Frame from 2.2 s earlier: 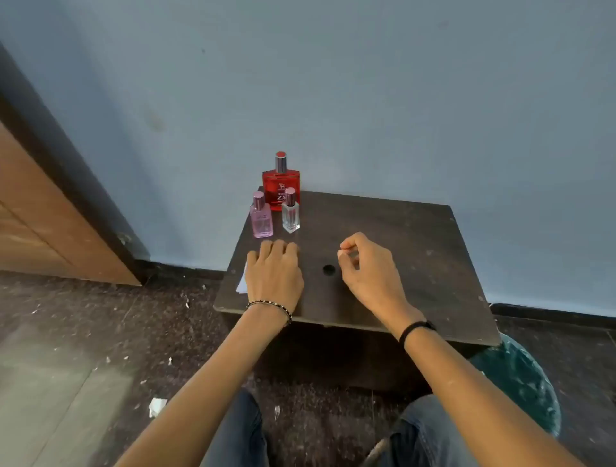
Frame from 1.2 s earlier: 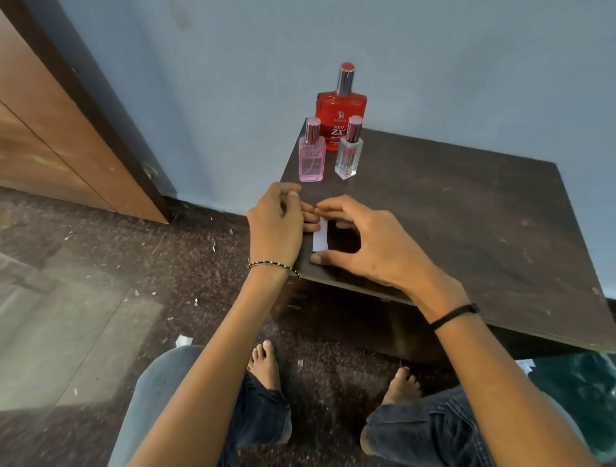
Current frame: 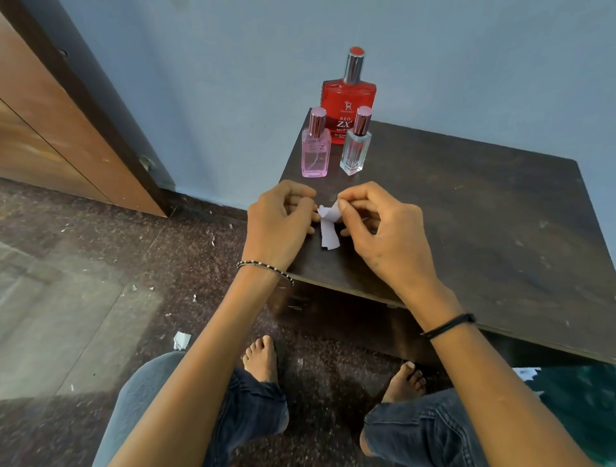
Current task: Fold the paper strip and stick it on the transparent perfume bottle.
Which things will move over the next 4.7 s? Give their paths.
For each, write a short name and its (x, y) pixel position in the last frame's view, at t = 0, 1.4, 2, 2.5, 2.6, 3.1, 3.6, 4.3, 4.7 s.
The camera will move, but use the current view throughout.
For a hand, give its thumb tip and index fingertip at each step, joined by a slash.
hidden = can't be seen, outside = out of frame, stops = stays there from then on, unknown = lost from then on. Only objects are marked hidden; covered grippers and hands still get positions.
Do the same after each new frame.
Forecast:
clear glass perfume bottle: (355, 152) (355, 152) (355, 152) (355, 152) (355, 152) (355, 146) (427, 192) (423, 205) (463, 207)
pink metallic cap of the clear bottle: (362, 119) (362, 119) (362, 119) (362, 119) (362, 119) (362, 120) (433, 140) (399, 166) (398, 162)
white paper strip: (332, 213) (345, 194) (358, 182) (348, 190) (350, 194) (354, 194) (380, 189) (387, 191) (397, 184)
left hand: (300, 202)/(310, 195) (330, 211)/(329, 206) (345, 178)/(347, 181) (343, 176)/(336, 165) (343, 174)/(345, 166) (341, 175)/(347, 165) (371, 175)/(379, 162) (394, 152)/(402, 161) (389, 151)/(398, 161)
right hand: (343, 204)/(341, 197) (354, 188)/(350, 188) (374, 183)/(369, 173) (379, 197)/(364, 193) (385, 183)/(374, 176) (341, 147)/(358, 130) (419, 174)/(408, 171) (402, 200)/(396, 199) (451, 185)/(422, 180)

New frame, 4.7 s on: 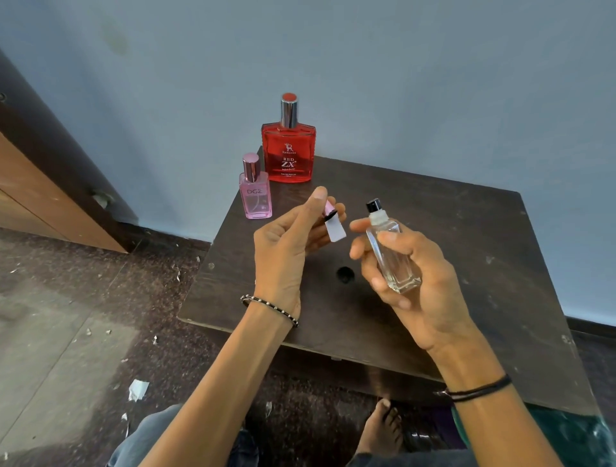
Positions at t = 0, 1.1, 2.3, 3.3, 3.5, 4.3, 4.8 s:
clear glass perfume bottle: (393, 256) (388, 254) (363, 259) (387, 248) (391, 236) (369, 236) (389, 236)
pink metallic cap of the clear bottle: (328, 209) (338, 213) (333, 219) (322, 210) (326, 208) (347, 208) (367, 212)
white paper strip: (335, 228) (347, 230) (341, 239) (337, 226) (338, 227) (349, 234) (363, 240)
left hand: (321, 196)/(334, 205) (329, 201)/(342, 204) (327, 204)/(345, 215) (316, 196)/(333, 201) (319, 197)/(335, 199) (336, 202)/(357, 203) (356, 206)/(370, 210)
right hand: (379, 234)/(351, 228) (373, 229)/(364, 195) (337, 254)/(342, 218) (354, 246)/(382, 221) (366, 236)/(395, 212) (366, 235)/(380, 217) (382, 238)/(389, 227)

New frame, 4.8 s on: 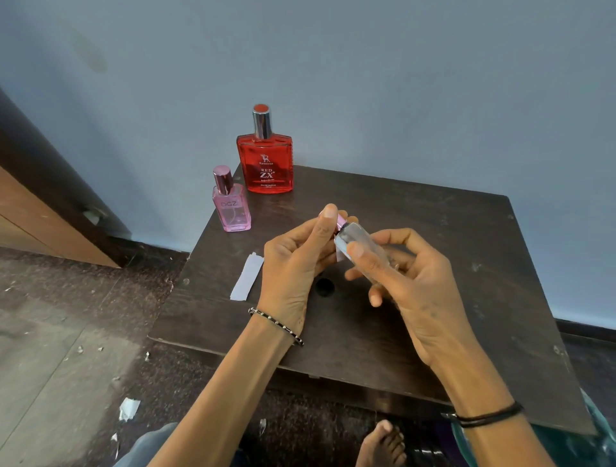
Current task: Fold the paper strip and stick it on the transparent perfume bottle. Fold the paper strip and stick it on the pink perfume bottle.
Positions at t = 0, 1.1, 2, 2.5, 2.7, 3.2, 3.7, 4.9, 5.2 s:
clear glass perfume bottle: (364, 246) (378, 175) (350, 192) stops
pink metallic cap of the clear bottle: (340, 222) (379, 134) (356, 163) stops
white paper strip: (340, 250) (348, 220) (346, 219) (342, 223) stops
white paper strip: (246, 277) (246, 277) (246, 277) (246, 277) (246, 277) (246, 275) (261, 266) (280, 243) (278, 249)
white paper strip: (246, 277) (246, 277) (246, 277) (246, 277) (246, 277) (244, 275) (257, 267) (271, 245) (268, 261)
left hand: (330, 217)/(346, 220) (347, 212)/(338, 210) (341, 215)/(341, 218) (323, 215)/(330, 229) (293, 227)/(296, 234) (203, 239)/(216, 241) (220, 234)/(233, 240) (256, 252)/(255, 232) (255, 237)/(254, 231)
right hand: (355, 249)/(365, 237) (374, 170)/(386, 162) (347, 196)/(359, 181) (350, 228)/(370, 199) (333, 255)/(354, 225) (225, 303)/(234, 255) (248, 277)/(245, 259) (277, 246)/(280, 232) (266, 250)/(268, 235)

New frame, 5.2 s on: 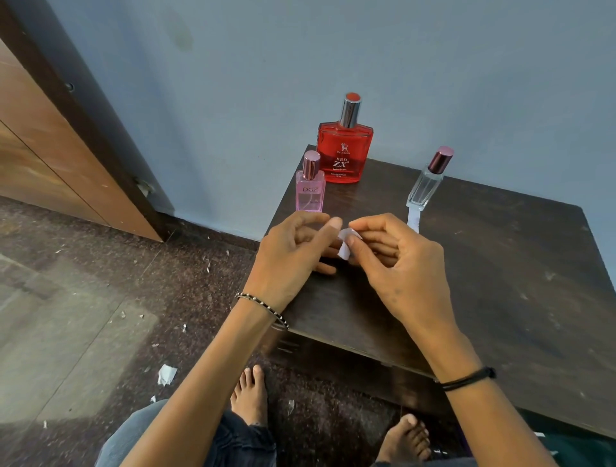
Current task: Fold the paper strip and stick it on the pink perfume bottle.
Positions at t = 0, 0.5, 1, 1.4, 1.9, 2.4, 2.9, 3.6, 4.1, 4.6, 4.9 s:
pink perfume bottle: (310, 194) (310, 194) (310, 194) (310, 194) (310, 194) (310, 194) (359, 222) (412, 260) (428, 268) (418, 266) (405, 260)
pink metallic cap of the pink bottle: (311, 164) (311, 164) (311, 164) (311, 164) (311, 164) (311, 164) (370, 179) (397, 221) (370, 205) (379, 209) (377, 211)
white paper strip: (348, 238) (356, 232) (353, 235) (361, 220) (326, 226) (312, 227) (309, 213) (340, 221) (363, 227) (376, 229) (375, 231)
white paper strip: (345, 248) (336, 258) (336, 266) (321, 274) (314, 275) stops
left hand: (336, 224)/(330, 218) (335, 247)/(328, 219) (336, 252)/(328, 225) (329, 233)/(329, 236) (322, 211)/(327, 227) (300, 210)/(309, 226) (299, 199)/(286, 181) (394, 209)/(397, 216) (362, 192)/(374, 201) (370, 198)/(385, 204) (367, 200)/(384, 208)
right hand: (350, 238)/(351, 223) (371, 227)/(374, 216) (373, 226)/(376, 221) (373, 217)/(379, 213) (336, 243)/(334, 232) (306, 202)/(327, 172) (345, 210)/(357, 189) (393, 249)/(389, 243) (409, 246)/(392, 232) (391, 243)/(406, 195) (374, 256)/(391, 212)

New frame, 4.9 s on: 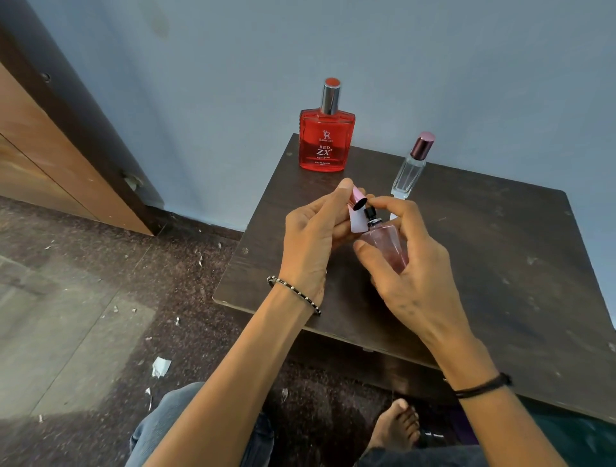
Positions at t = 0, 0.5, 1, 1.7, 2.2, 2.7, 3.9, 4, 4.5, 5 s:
pink perfume bottle: (386, 246) (381, 248) (378, 248) (409, 239) (398, 238) (399, 237) (492, 191) (487, 186) (472, 179) (465, 179)
pink metallic cap of the pink bottle: (357, 198) (356, 196) (355, 197) (348, 191) (364, 199) (379, 201) (528, 151) (521, 148) (495, 148) (486, 149)
white paper strip: (358, 220) (360, 219) (358, 220) (352, 212) (358, 221) (369, 227) (453, 233) (451, 226) (456, 218) (453, 215)
left hand: (347, 187)/(365, 195) (345, 189)/(366, 200) (346, 194)/(370, 209) (338, 183)/(354, 186) (356, 190)/(369, 197) (368, 193)/(378, 203) (447, 222)/(444, 222) (444, 216)/(445, 217) (453, 197)/(446, 197) (445, 204)/(442, 198)
right hand: (354, 243)/(371, 199) (348, 242)/(366, 199) (345, 241)/(362, 199) (382, 226)/(388, 217) (383, 223)/(386, 211) (401, 211)/(398, 205) (497, 178)/(510, 171) (490, 173)/(503, 166) (472, 173)/(482, 161) (463, 187)/(474, 168)

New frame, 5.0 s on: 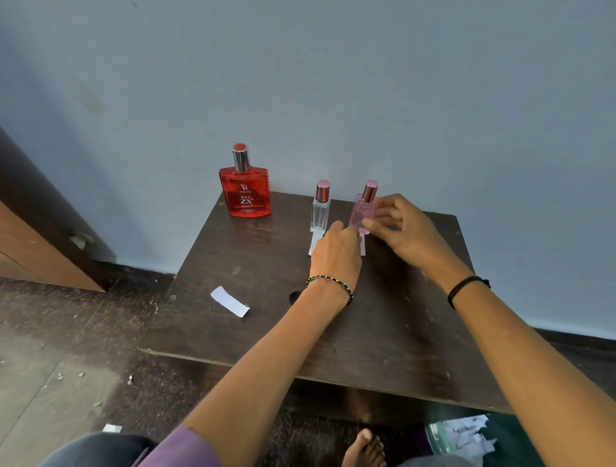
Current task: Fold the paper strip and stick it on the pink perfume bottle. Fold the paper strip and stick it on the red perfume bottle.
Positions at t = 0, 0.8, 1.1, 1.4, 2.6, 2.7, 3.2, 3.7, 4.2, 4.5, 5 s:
white paper strip: (229, 301) (229, 301) (241, 294) (240, 284) (262, 269) (264, 269) (263, 269) (261, 264) (266, 264) (255, 267) (247, 253)
left hand: (354, 236)/(353, 231) (237, 260)/(244, 254) (210, 257)/(222, 247) (226, 258)/(234, 255) (248, 263)/(253, 258) (251, 267)/(258, 262) (250, 265)/(259, 260) (248, 261)/(255, 264) (252, 266)/(257, 269) (247, 257)/(254, 262) (232, 249)/(236, 245)
right hand: (363, 222)/(373, 204) (283, 293)/(291, 272) (225, 320)/(238, 285) (232, 308)/(237, 299) (259, 278)/(256, 262) (261, 276)/(261, 258) (257, 269)/(263, 251) (255, 275)/(255, 259) (255, 276)/(256, 268) (255, 265)/(253, 259) (233, 305)/(229, 298)

